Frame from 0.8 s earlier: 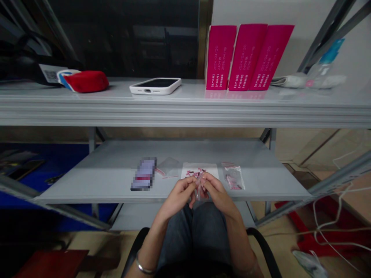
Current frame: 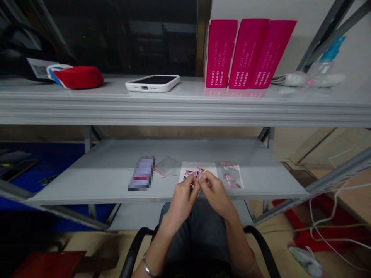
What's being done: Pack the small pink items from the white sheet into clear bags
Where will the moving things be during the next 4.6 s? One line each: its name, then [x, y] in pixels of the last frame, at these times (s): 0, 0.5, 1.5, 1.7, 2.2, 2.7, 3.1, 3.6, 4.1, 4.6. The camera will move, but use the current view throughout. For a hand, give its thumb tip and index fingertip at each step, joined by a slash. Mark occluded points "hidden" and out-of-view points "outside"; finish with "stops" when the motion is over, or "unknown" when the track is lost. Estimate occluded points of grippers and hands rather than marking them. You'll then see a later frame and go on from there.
clear zip bag with red strip: [199, 183] [198, 183] [197, 185] [197, 186] [180, 176] [184, 179] [181, 178] [176, 177] [179, 179] [179, 178]
small pink piece: hidden hidden hidden hidden [199, 179] [197, 169] hidden hidden hidden hidden
small pink piece: hidden hidden hidden hidden hidden hidden hidden [184, 179] [188, 166] hidden
left hand: [200, 183]/[199, 187] [196, 184]/[195, 189] [192, 195]/[199, 174] [196, 196]/[200, 175] [188, 176]/[177, 162] [192, 181]/[184, 169] [189, 180]/[181, 169] [181, 177]/[174, 166] [188, 180]/[180, 169] [187, 180]/[177, 166]
right hand: [201, 181]/[203, 187] [201, 180]/[201, 182] [195, 189]/[195, 177] [195, 190]/[194, 179] [201, 180]/[200, 178] [199, 169]/[201, 169] [195, 169]/[192, 168] [184, 180]/[183, 180] [190, 167]/[189, 166] [203, 168]/[202, 167]

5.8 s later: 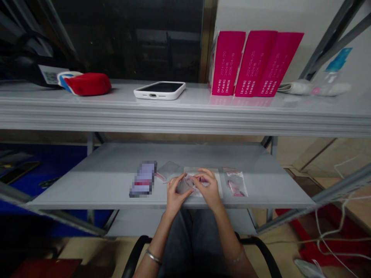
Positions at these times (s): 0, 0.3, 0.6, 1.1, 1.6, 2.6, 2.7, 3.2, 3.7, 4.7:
small pink piece: hidden hidden hidden hidden hidden [200, 181] [200, 176] [193, 176] hidden hidden
left hand: [194, 189]/[186, 175] [185, 184]/[176, 171] [185, 183]/[177, 171] [187, 184]/[179, 172] [188, 186]/[180, 174] [187, 184]/[182, 174] [188, 185]/[182, 174] stops
right hand: [194, 179]/[194, 179] [193, 179]/[191, 177] [190, 184]/[186, 179] [189, 181]/[188, 180] [187, 175]/[186, 175] [200, 181]/[199, 181] [202, 177]/[202, 177] [196, 177]/[194, 177] [199, 188]/[198, 187] [190, 184]/[190, 181]

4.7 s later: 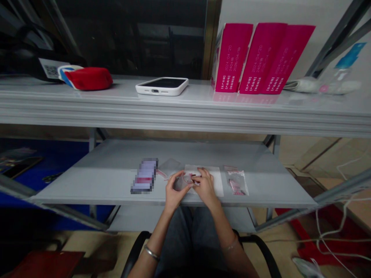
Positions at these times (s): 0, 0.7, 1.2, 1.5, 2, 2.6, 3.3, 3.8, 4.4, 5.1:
clear zip bag with red strip: [181, 183] [183, 183] [181, 182] [191, 184] [197, 186] [199, 186] [202, 189] [204, 191] [228, 192] [235, 180]
small pink piece: [192, 181] [193, 170] hidden hidden hidden hidden hidden hidden hidden hidden
left hand: [190, 185]/[184, 173] [192, 186]/[184, 174] [188, 182]/[180, 174] [194, 182]/[185, 179] [193, 181]/[192, 182] [192, 180]/[192, 182] [196, 183]/[197, 182] [199, 185]/[199, 185] [222, 182]/[226, 184] [229, 177]/[230, 167]
right hand: [191, 181]/[190, 178] [196, 171]/[194, 169] [189, 187]/[191, 172] [196, 185]/[192, 180] [202, 181]/[201, 179] [205, 180]/[204, 178] [205, 182]/[204, 182] [204, 183]/[201, 184] [233, 183]/[227, 180] [240, 172]/[240, 170]

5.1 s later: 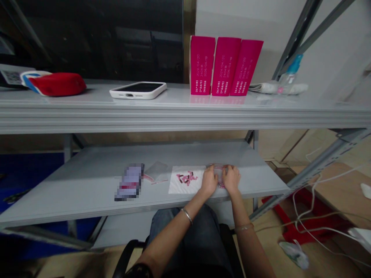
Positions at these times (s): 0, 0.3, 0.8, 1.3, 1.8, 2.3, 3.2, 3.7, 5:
clear zip bag with red strip: [155, 172] [155, 172] [155, 172] [155, 172] [156, 178] [173, 184] [181, 198] [182, 198] [189, 203]
left hand: [215, 175]/[216, 165] [217, 171]/[219, 166] [173, 171]/[175, 164] [154, 181]/[155, 178] [163, 178]/[163, 177] [178, 183]/[181, 179] [185, 192]/[183, 206] [181, 202]/[187, 187] [198, 216]/[195, 188]
right hand: [225, 169]/[226, 167] [226, 168]/[226, 165] [221, 170]/[219, 170] [182, 192]/[177, 194] [171, 192]/[170, 189] [180, 186]/[175, 185] [185, 190]/[183, 196] [185, 199]/[187, 201] [194, 196]/[188, 193]

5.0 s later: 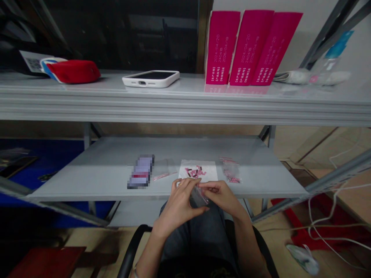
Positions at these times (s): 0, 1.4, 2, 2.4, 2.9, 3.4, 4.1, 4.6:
clear zip bag with red strip: [199, 198] [188, 191] [186, 190] [186, 191] [173, 171] [183, 163] stops
small pink piece: hidden [204, 172] [212, 167] [189, 173] hidden hidden hidden hidden
small pink piece: hidden hidden hidden hidden [202, 173] [201, 176] [191, 160] hidden
left hand: [205, 210]/[204, 182] [193, 191]/[193, 181] [188, 183]/[192, 177] [185, 180]/[190, 176] [171, 161]/[175, 158] [189, 167]/[183, 157] [191, 169]/[187, 158] [189, 168]/[185, 157]
right hand: [202, 191]/[196, 186] [208, 174]/[205, 170] [213, 169]/[213, 168] [191, 175]/[190, 174] [203, 174]/[205, 174] [202, 176]/[202, 177] [193, 163]/[189, 160] [200, 177]/[199, 176]

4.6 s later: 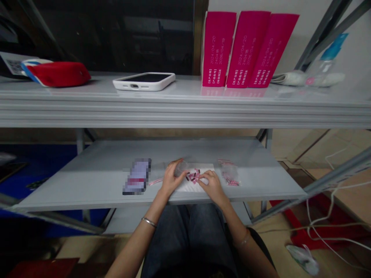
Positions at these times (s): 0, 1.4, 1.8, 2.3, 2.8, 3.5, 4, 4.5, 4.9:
small pink piece: [198, 179] [185, 173] [190, 160] hidden hidden hidden hidden hidden hidden
right hand: [199, 181]/[198, 180] [185, 173]/[184, 173] [191, 161]/[189, 161] [187, 164]/[186, 164] [185, 173]/[184, 173] [188, 167]/[186, 168] [188, 162]/[184, 161] [186, 177]/[185, 174] [183, 180]/[182, 179]

